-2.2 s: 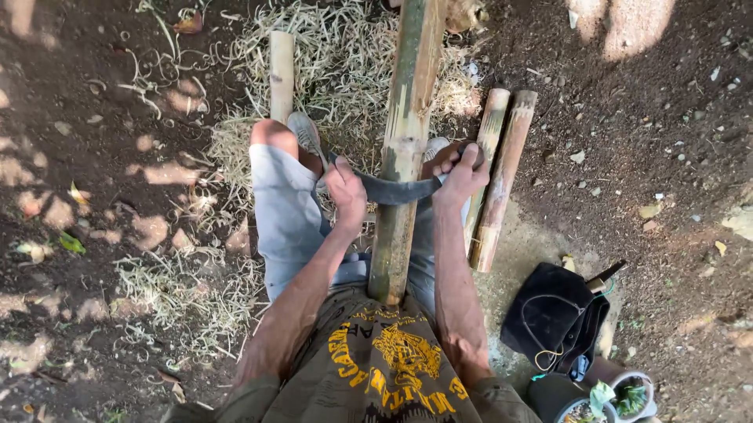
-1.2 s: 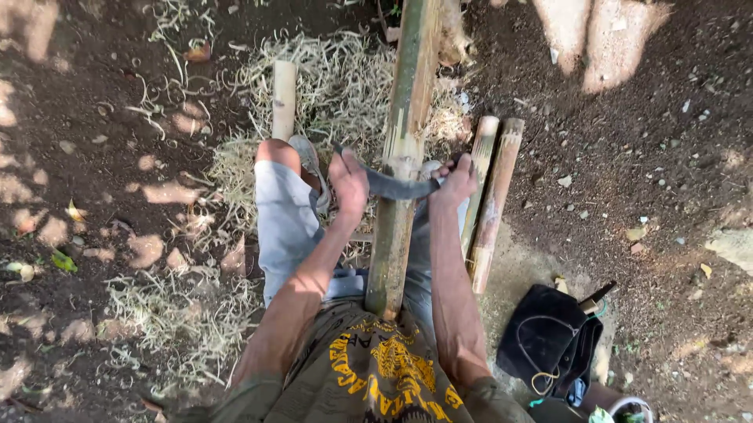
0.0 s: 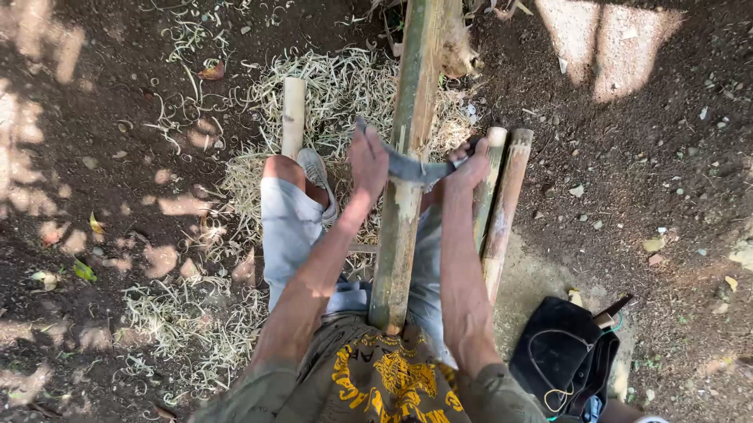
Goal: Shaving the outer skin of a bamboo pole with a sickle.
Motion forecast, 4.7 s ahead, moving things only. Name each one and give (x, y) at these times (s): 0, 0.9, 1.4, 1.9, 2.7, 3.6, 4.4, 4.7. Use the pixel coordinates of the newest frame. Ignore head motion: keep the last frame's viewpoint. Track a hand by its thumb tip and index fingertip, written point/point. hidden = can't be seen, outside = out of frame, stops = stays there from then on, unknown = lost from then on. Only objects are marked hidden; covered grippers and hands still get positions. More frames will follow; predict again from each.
curved steel sickle: (419, 173) (447, 193) (469, 199) (461, 202) (411, 210) (407, 215) (407, 187) (402, 213)
left hand: (368, 129)/(378, 140) (395, 160)/(399, 164) (377, 106)/(379, 114) (405, 246)/(402, 224) (416, 248)/(393, 217) (356, 174)/(362, 184) (363, 170)/(350, 160) (354, 173)/(361, 183)
right hand: (487, 142)/(475, 139) (505, 190)/(499, 189) (515, 215)/(511, 214) (501, 214)/(499, 210) (489, 179)/(475, 178) (470, 183)/(460, 184) (464, 159)/(457, 163) (461, 173)/(451, 176)

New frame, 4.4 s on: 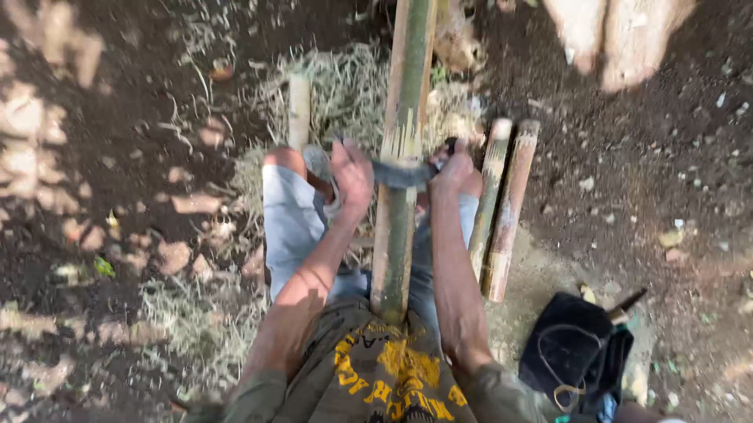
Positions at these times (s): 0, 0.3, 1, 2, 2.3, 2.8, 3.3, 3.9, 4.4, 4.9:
curved steel sickle: (402, 176) (398, 203) (407, 173) (409, 173) (399, 208) (399, 209) (405, 203) (406, 201) (410, 178) (410, 176)
left hand: (355, 160)/(342, 149) (346, 163)/(354, 173) (353, 154)/(352, 150) (349, 138)/(359, 149) (346, 171)/(354, 182) (345, 172)/(352, 184) (348, 164)/(355, 168) (351, 164)/(358, 170) (354, 145)/(362, 159) (352, 138)/(362, 151)
right hand: (464, 146)/(456, 150) (461, 160)/(450, 164) (471, 141)/(461, 146) (478, 141)/(468, 143) (471, 166)/(467, 162) (472, 161)/(464, 161) (476, 158)/(466, 162) (481, 152)/(469, 158) (483, 140)/(475, 142) (482, 131)/(476, 134)

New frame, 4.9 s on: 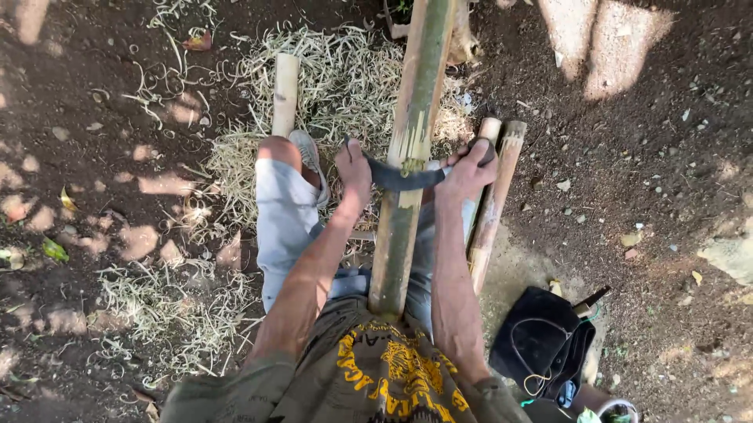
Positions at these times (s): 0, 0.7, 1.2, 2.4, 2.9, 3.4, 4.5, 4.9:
curved steel sickle: (409, 181) (412, 169) (408, 188) (422, 145) (417, 147) (409, 185) (418, 146) (420, 156)
long green bamboo pole: (409, 154) (409, 154) (409, 154) (409, 154) (409, 154) (409, 154) (409, 154) (404, 171)
left hand: (352, 140)/(361, 153) (354, 127)/(364, 140) (351, 153)/(359, 168) (360, 104)/(369, 116) (355, 113)/(365, 129) (349, 149)/(357, 161) (371, 161)/(375, 165) (406, 248)/(402, 214)
right hand: (483, 142)/(476, 144) (490, 133)/(480, 137) (479, 149)/(469, 151) (492, 110)/(481, 115) (487, 107)/(475, 111) (481, 139)/(474, 140) (497, 119)/(483, 121) (503, 132)/(488, 130)

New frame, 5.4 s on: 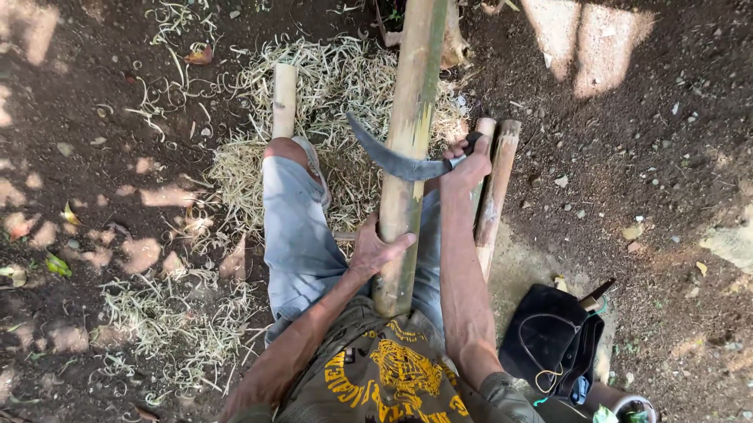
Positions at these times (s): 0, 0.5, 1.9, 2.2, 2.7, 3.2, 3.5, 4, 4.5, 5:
curved steel sickle: (414, 169) (409, 187) (413, 170) (411, 182) (408, 204) (409, 181) (409, 191) (407, 202) (408, 196) (410, 171)
left hand: (411, 240)/(394, 215) (363, 159)/(369, 169) (355, 127)/(361, 140) (352, 144)/(360, 164) (354, 162)/(362, 184) (355, 149)/(363, 161) (353, 147)/(363, 165) (349, 164)/(357, 184) (342, 159)/(359, 166) (350, 136)/(361, 152)
right hand: (487, 141)/(474, 140) (480, 147)/(468, 151) (478, 134)/(468, 136) (479, 145)/(469, 147) (478, 163)/(466, 167) (479, 144)/(467, 148) (478, 149)/(466, 154) (480, 159)/(470, 163) (477, 148)/(469, 152) (484, 126)/(475, 132)

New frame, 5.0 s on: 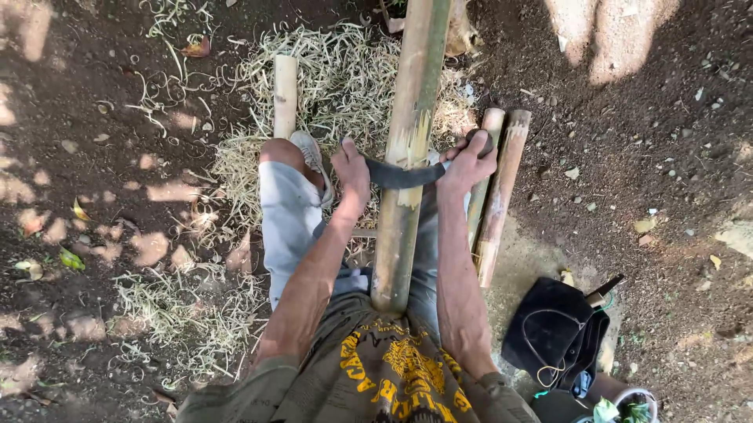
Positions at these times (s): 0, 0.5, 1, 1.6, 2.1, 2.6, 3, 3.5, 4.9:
curved steel sickle: (407, 177) (417, 158) (415, 161) (423, 120) (412, 184) (413, 175) (417, 178) (415, 167) (409, 182)
left hand: (345, 139)/(357, 156) (357, 113)/(367, 127) (350, 123)/(361, 137) (360, 76)/(371, 91) (350, 142)/(359, 157) (352, 132)/(361, 149) (355, 130)/(364, 143) (353, 117)/(360, 128) (346, 144)/(358, 160)
right hand: (484, 132)/(474, 137) (497, 127)/(486, 129) (489, 122)/(478, 125) (502, 80)/(489, 87) (487, 142)/(475, 145) (491, 133)/(478, 135) (490, 137)/(477, 139) (487, 125)/(474, 126) (483, 134)/(472, 136)

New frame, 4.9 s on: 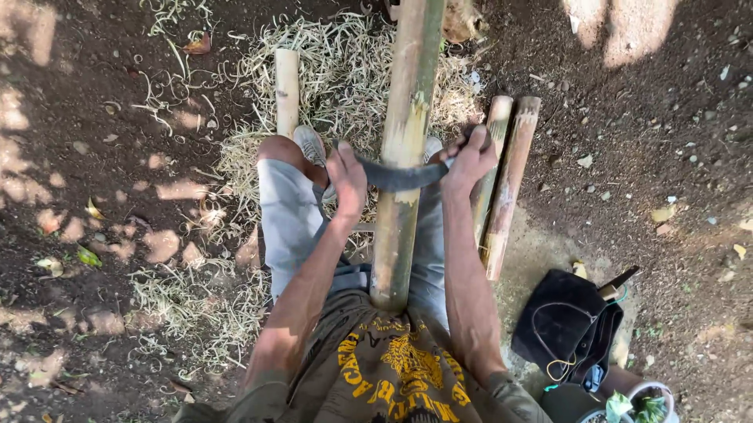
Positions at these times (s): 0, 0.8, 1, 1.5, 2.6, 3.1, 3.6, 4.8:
curved steel sickle: (407, 179) (402, 173) (396, 211) (398, 184) (397, 183) (396, 198) (395, 193) (405, 171)
left hand: (343, 142)/(356, 158) (338, 133)/(350, 147) (339, 174)/(349, 191) (338, 153)/(348, 172) (409, 231)/(393, 209) (342, 165)/(347, 173) (340, 163)/(349, 177) (342, 134)/(355, 154)
right hand: (481, 128)/(470, 130) (479, 124)/(470, 128) (467, 158)/(463, 162) (467, 131)/(460, 134) (475, 140)/(463, 142) (471, 152)/(459, 155) (467, 143)/(455, 146) (479, 128)/(467, 133)

